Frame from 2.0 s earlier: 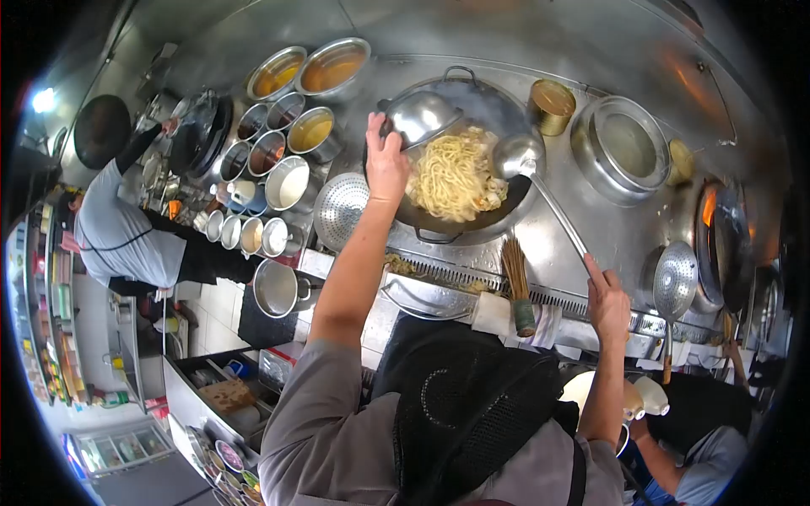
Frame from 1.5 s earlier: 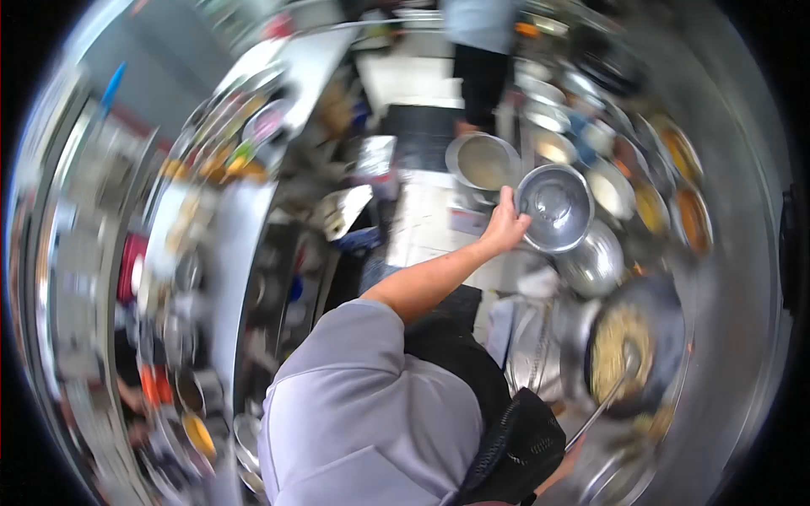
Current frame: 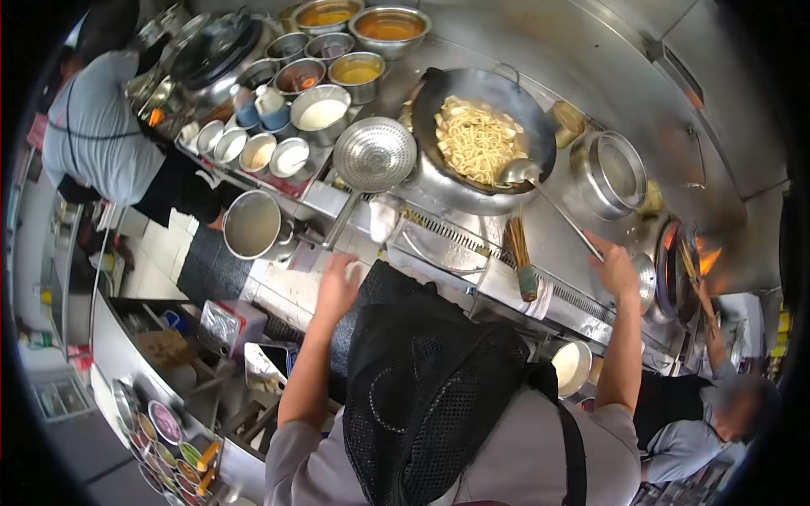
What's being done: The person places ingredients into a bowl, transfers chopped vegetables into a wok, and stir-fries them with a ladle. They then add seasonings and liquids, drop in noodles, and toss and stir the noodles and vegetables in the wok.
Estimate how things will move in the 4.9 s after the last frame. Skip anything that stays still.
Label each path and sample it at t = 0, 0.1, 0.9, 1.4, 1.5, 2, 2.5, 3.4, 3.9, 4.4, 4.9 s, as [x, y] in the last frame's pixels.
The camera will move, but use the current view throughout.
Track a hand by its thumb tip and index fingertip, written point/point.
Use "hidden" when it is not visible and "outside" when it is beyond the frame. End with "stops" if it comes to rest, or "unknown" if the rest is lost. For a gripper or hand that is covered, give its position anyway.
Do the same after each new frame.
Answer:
long-handled steel ladle: [547, 196] [537, 179] [499, 135] [535, 162] [550, 164] [524, 148] [507, 130] [562, 188] [546, 147] [486, 139] [545, 168]
thick yellow noodles: [477, 142] [481, 140] [475, 135] [474, 118] [474, 113] [473, 120] [477, 131] [499, 125] [482, 122] [481, 138] [492, 129]
left hand: [358, 266]/[354, 255] [430, 225]/[432, 204] [474, 212]/[474, 182] [372, 211]/[373, 194] [374, 211]/[376, 194] [386, 193]/[389, 179] [403, 209]/[406, 197] [460, 196]/[464, 185] [482, 193]/[469, 192] [468, 187]/[456, 185] [468, 186]/[457, 184]
right hand: [593, 256]/[590, 227] [574, 243]/[571, 217] [519, 178]/[520, 158] [600, 229]/[590, 204] [614, 240]/[608, 210] [531, 208]/[540, 187] [512, 165]/[516, 159] [619, 254]/[614, 226] [541, 201]/[550, 191] [512, 195]/[514, 169] [611, 234]/[602, 209]

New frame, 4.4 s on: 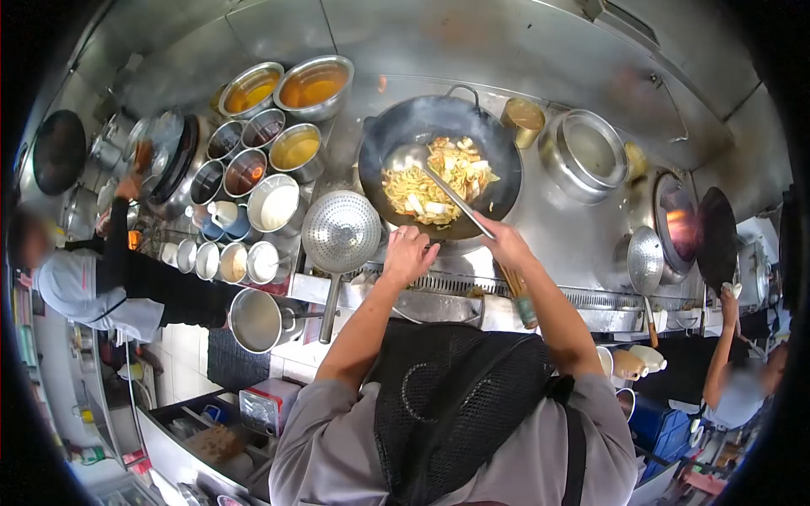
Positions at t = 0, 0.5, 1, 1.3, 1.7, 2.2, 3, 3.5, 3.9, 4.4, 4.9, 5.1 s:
long-handled steel ladle: [440, 185] [507, 205] [488, 193] [493, 183] [474, 163] [442, 204] [522, 229] [500, 177] [472, 164] [436, 188] [519, 199] [535, 219]
thick yellow noodles: [437, 183] [440, 184] [431, 176] [430, 172] [421, 179] [441, 185] [439, 181] [431, 171] [423, 180] [430, 188] [433, 185] [437, 183]
right hand: [485, 235]/[478, 207] [594, 257]/[579, 234] [521, 255]/[523, 233] [490, 224]/[502, 204] [487, 216]/[496, 193] [497, 252]/[486, 229] [591, 281]/[578, 254] [505, 227]/[514, 206] [490, 229]/[494, 212] [476, 234]/[472, 209] [602, 256]/[588, 234] [605, 267]/[595, 240]

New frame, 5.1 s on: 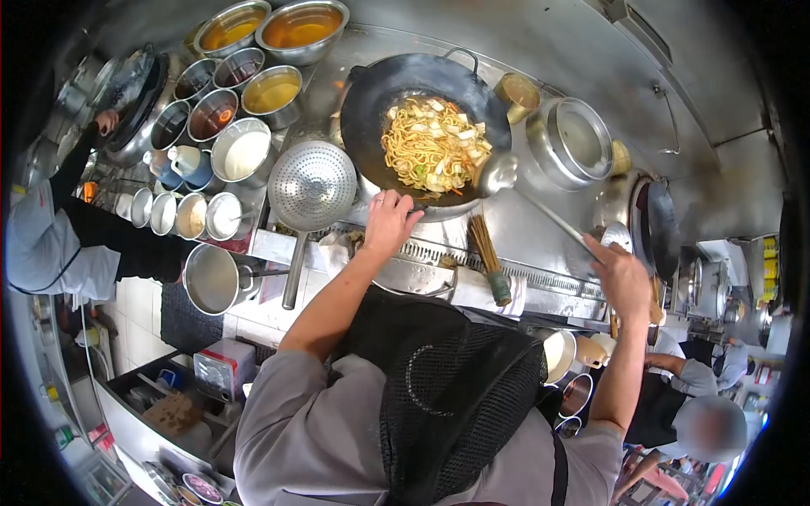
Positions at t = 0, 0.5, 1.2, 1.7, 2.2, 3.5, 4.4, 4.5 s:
long-handled steel ladle: [532, 200] [482, 142] [446, 176] [528, 192] [477, 140] [470, 183] [480, 139] [489, 135]
thick yellow noodles: [433, 145] [415, 128] [430, 149] [434, 146] [412, 124] [425, 147] [411, 126] [412, 128]
right hand: [595, 260]/[589, 232] [487, 200]/[493, 183] [499, 233]/[493, 212] [600, 260]/[595, 230] [487, 212]/[492, 194] [548, 231]/[531, 213] [487, 207]/[493, 193] [486, 191]/[497, 176]

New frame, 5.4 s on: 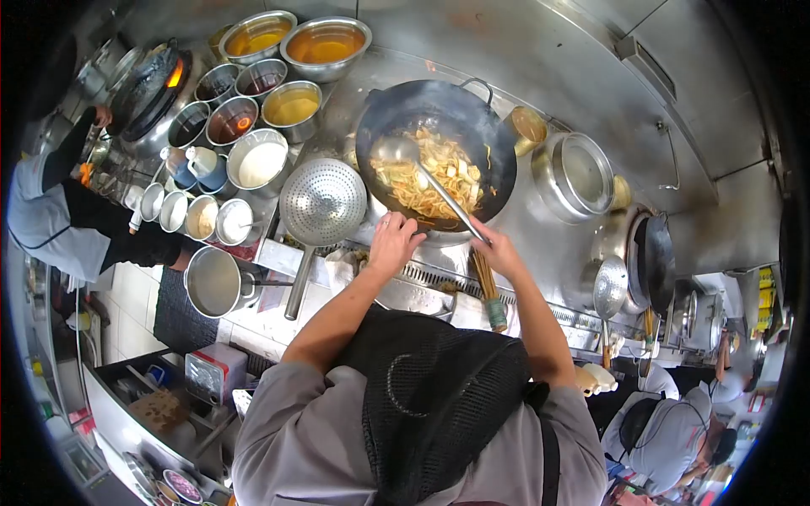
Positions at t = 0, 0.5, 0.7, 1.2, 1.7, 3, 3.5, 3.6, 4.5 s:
long-handled steel ladle: [434, 183] [535, 199] [530, 230] [501, 170] [494, 166] [486, 194] [462, 177] [451, 172] [483, 204]
thick yellow noodles: [430, 176] [440, 171] [441, 171] [425, 156] [423, 170] [433, 166] [427, 161] [424, 163] [446, 179]
right hand: [474, 233]/[472, 211] [602, 270]/[597, 243] [584, 284]/[579, 255] [491, 226]/[506, 208] [496, 216]/[505, 198] [517, 254]/[520, 233] [468, 222]/[483, 204] [461, 234]/[468, 219] [556, 252]/[543, 235]

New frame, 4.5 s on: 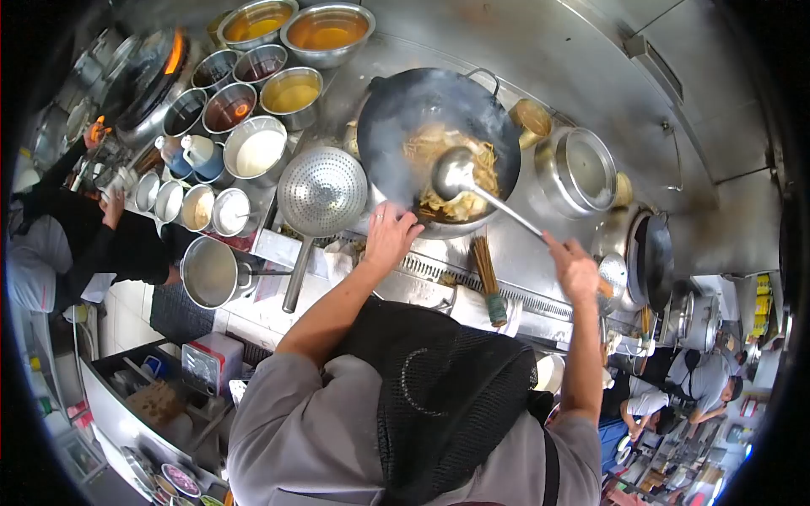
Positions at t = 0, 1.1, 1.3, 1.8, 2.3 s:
long-handled steel ladle: [487, 197] [478, 180] [470, 170] [438, 167] [510, 195]
thick yellow noodles: [449, 171] [432, 152] [430, 155] [438, 163] [447, 162]
right hand: [559, 249]/[547, 231] [472, 220]/[483, 202] [477, 237]/[483, 221] [469, 227]/[468, 201] [526, 267]/[533, 245]

